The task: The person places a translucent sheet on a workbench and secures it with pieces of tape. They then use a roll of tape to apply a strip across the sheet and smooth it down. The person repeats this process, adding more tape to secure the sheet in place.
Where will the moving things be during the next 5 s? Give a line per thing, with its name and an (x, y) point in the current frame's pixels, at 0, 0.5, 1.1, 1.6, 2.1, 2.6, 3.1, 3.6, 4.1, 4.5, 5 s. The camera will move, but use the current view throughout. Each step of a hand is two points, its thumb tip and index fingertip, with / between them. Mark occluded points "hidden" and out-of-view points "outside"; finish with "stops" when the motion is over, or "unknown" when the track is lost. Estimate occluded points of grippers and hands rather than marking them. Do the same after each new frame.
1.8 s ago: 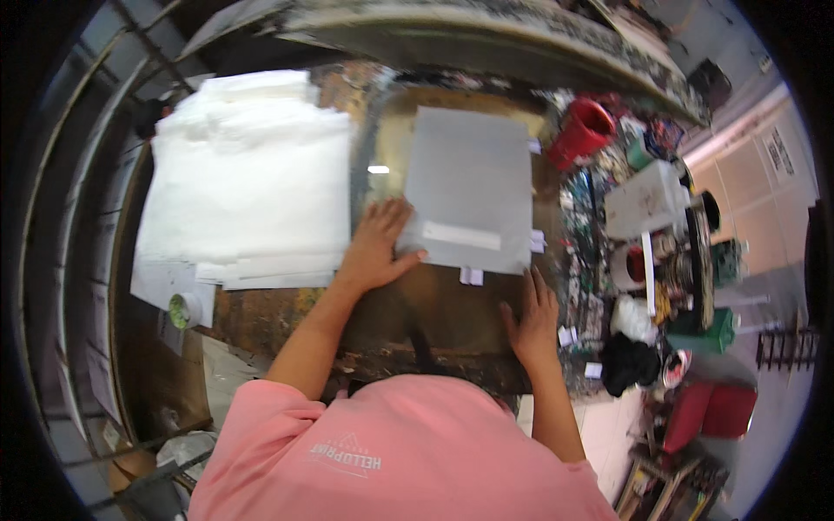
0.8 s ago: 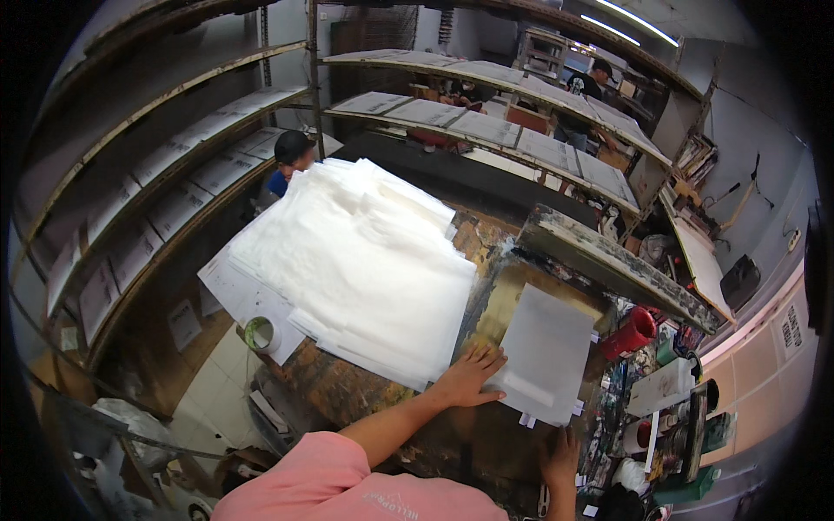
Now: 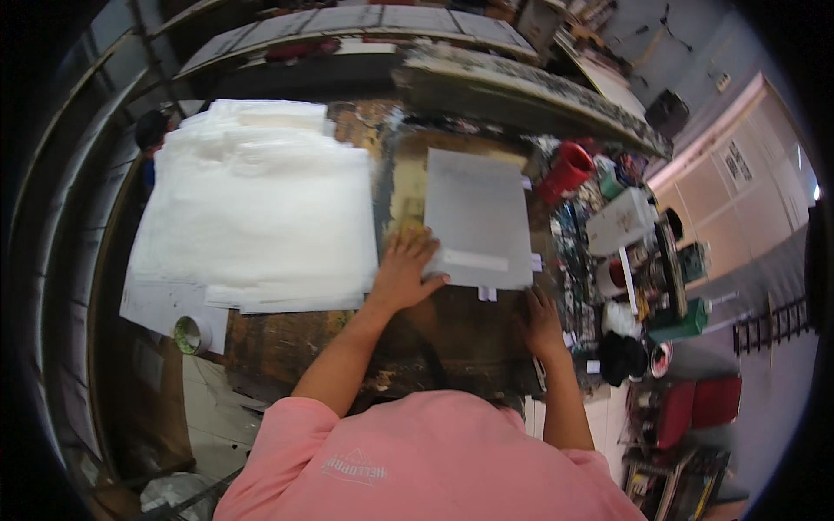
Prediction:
translucent sheet: (478, 218) (480, 223) (475, 185) stops
left hand: (446, 277)/(434, 241) (441, 280)/(431, 243) (430, 219)/(421, 197) (441, 263)/(438, 249) stops
right hand: (514, 317)/(527, 290) (513, 321)/(532, 288) (513, 321)/(525, 288) (502, 278)/(505, 263) (500, 276)/(506, 264) stops

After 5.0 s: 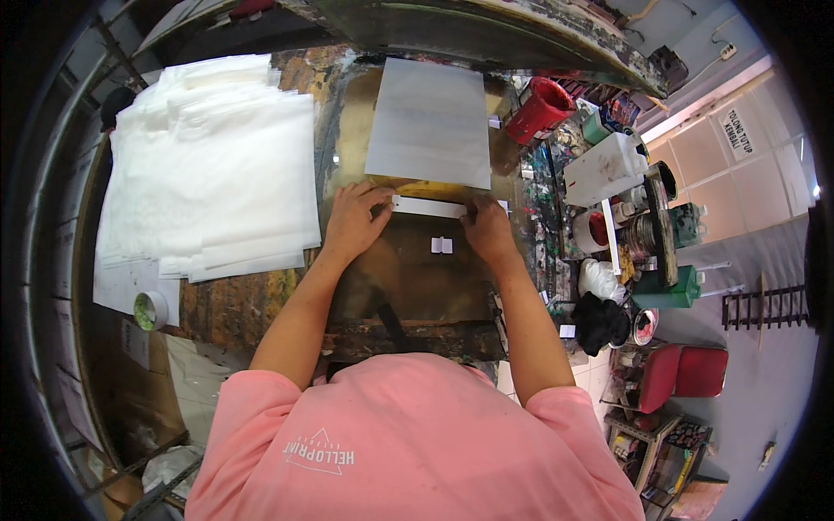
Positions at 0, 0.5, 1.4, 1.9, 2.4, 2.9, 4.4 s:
right hand: (463, 216)/(472, 210) (461, 218)/(471, 206) (463, 217)/(472, 206) (473, 203)/(475, 201) (472, 201)/(471, 198) (469, 200)/(472, 195) (462, 228)/(467, 208)

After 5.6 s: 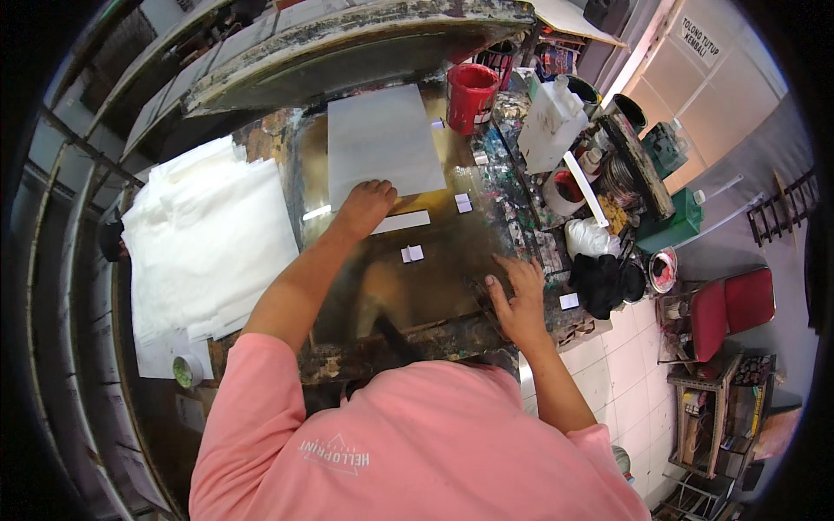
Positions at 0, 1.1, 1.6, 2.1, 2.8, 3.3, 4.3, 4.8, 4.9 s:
translucent sheet: (383, 143) (389, 181) stops
left hand: (383, 203)/(387, 198) (415, 292)/(397, 247) (412, 292)/(392, 244) (408, 291)/(386, 243) (407, 290)/(392, 247) (410, 285)/(393, 246) (379, 245)/(362, 220) (347, 304)/(341, 293) (359, 310)/(354, 298)
right hand: (489, 280)/(496, 258) (466, 278)/(470, 253) (443, 271)/(454, 233) (441, 275)/(452, 237) (446, 278)/(459, 239) (448, 273)/(459, 237) (451, 259)/(463, 236) (562, 283)/(562, 271) (550, 296)/(551, 285)

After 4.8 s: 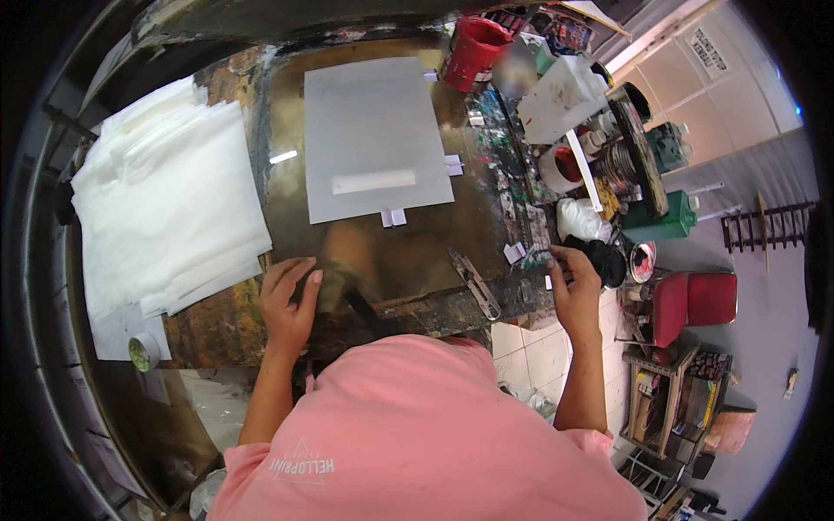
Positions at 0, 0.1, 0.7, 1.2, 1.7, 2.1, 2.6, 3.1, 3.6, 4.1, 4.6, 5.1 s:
clear tape roll with red core: (562, 168) (562, 168) (563, 170) (525, 202) (424, 265) (394, 269) (366, 299) (350, 303) (354, 308) (354, 299) (353, 297) (351, 294)
left hand: (318, 274)/(311, 261) (332, 281)/(326, 267) (335, 302)/(331, 291) (378, 323)/(364, 297) (423, 310)/(409, 262) (390, 323)/(385, 292) (387, 334)/(377, 287) (373, 332)/(356, 285) (374, 334)/(360, 290) (378, 326)/(355, 279) (376, 323)/(362, 279) (376, 318)/(354, 274)
right hand: (553, 264)/(554, 251) (538, 275)/(540, 264) (546, 212)/(564, 189) (532, 234)/(534, 214) (428, 311)/(431, 285) (403, 300)/(404, 287) (405, 319)/(388, 271) (391, 322)/(387, 291) (392, 328)/(390, 298) (391, 313)/(387, 280) (393, 289)/(394, 281) (386, 278)/(391, 271)

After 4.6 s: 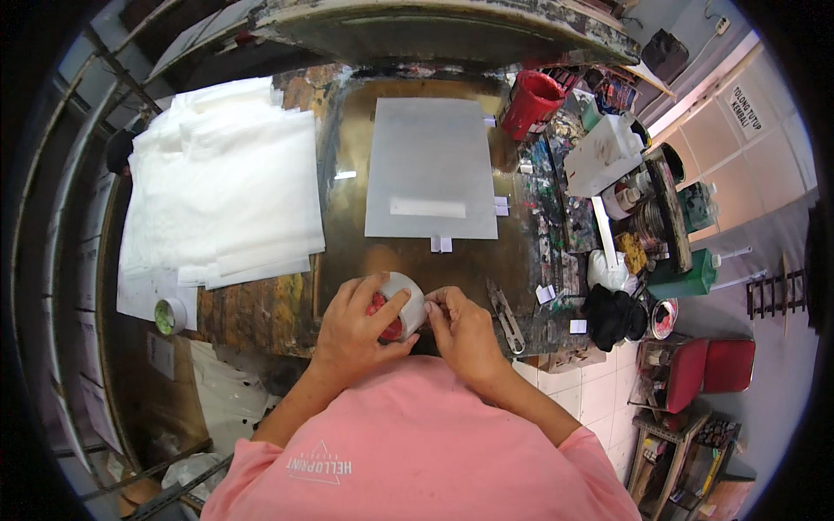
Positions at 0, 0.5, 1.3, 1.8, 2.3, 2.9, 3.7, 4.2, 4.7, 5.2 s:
clear tape roll with red core: (394, 307) (392, 304) (382, 306) (385, 316) (395, 321) (414, 312) (425, 319) (432, 358) (421, 360) (424, 373)
left hand: (409, 336)/(405, 292) (411, 331)/(400, 286) (400, 336)/(385, 288) (397, 344)/(383, 298) (401, 353)/(400, 309) (427, 341)/(423, 299) (403, 319)/(401, 291) (394, 344)/(391, 333) (382, 343)/(369, 336) (378, 347)/(377, 344)
right hand: (431, 307)/(433, 300) (426, 296)/(431, 291) (416, 307)/(415, 295) (417, 307)/(424, 300) (424, 333)/(434, 325) (439, 326)/(445, 319) (439, 365)/(436, 326) (461, 401)/(451, 372) (455, 408)/(446, 378) (464, 407)/(445, 373)

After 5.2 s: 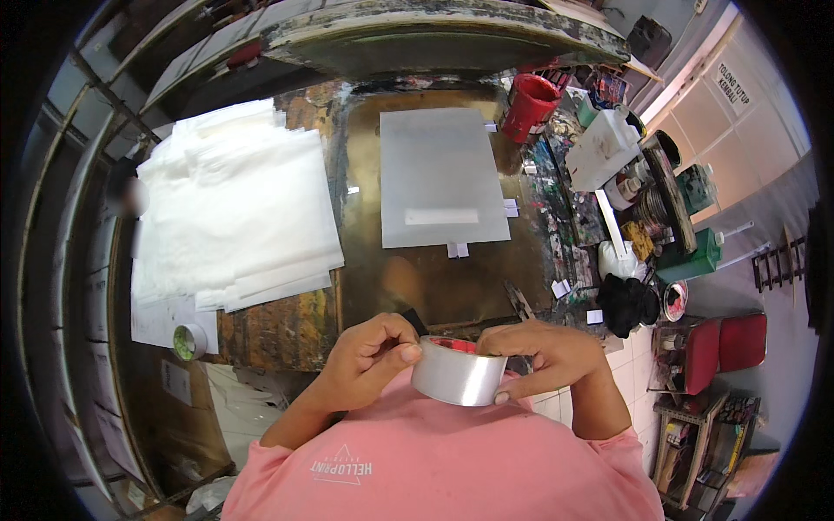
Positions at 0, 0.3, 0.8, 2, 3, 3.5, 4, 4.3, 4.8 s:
clear tape roll with red core: (459, 371) (453, 353) (463, 339) (498, 308) (570, 330) (628, 373) (651, 390) (586, 291) (578, 225)
long strip of clear tape: hidden hidden hidden (423, 310) (389, 323) (359, 484) (180, 504) hidden hidden
left hand: (413, 350)/(411, 348) (408, 330)/(401, 333) (419, 314)/(412, 309) (387, 293)/(387, 300) (210, 280)/(201, 285) (57, 368)/(57, 357) (52, 364)/(54, 353) (63, 349)/(74, 326) (78, 346)/(77, 334)
right hand: (500, 400)/(479, 369) (486, 391)/(472, 357) (495, 382)/(482, 347) (498, 328)/(500, 301) (555, 334)/(581, 323) (574, 436)/(618, 426) (659, 459)/(634, 451) (572, 306)/(590, 311) (565, 241)/(574, 232)

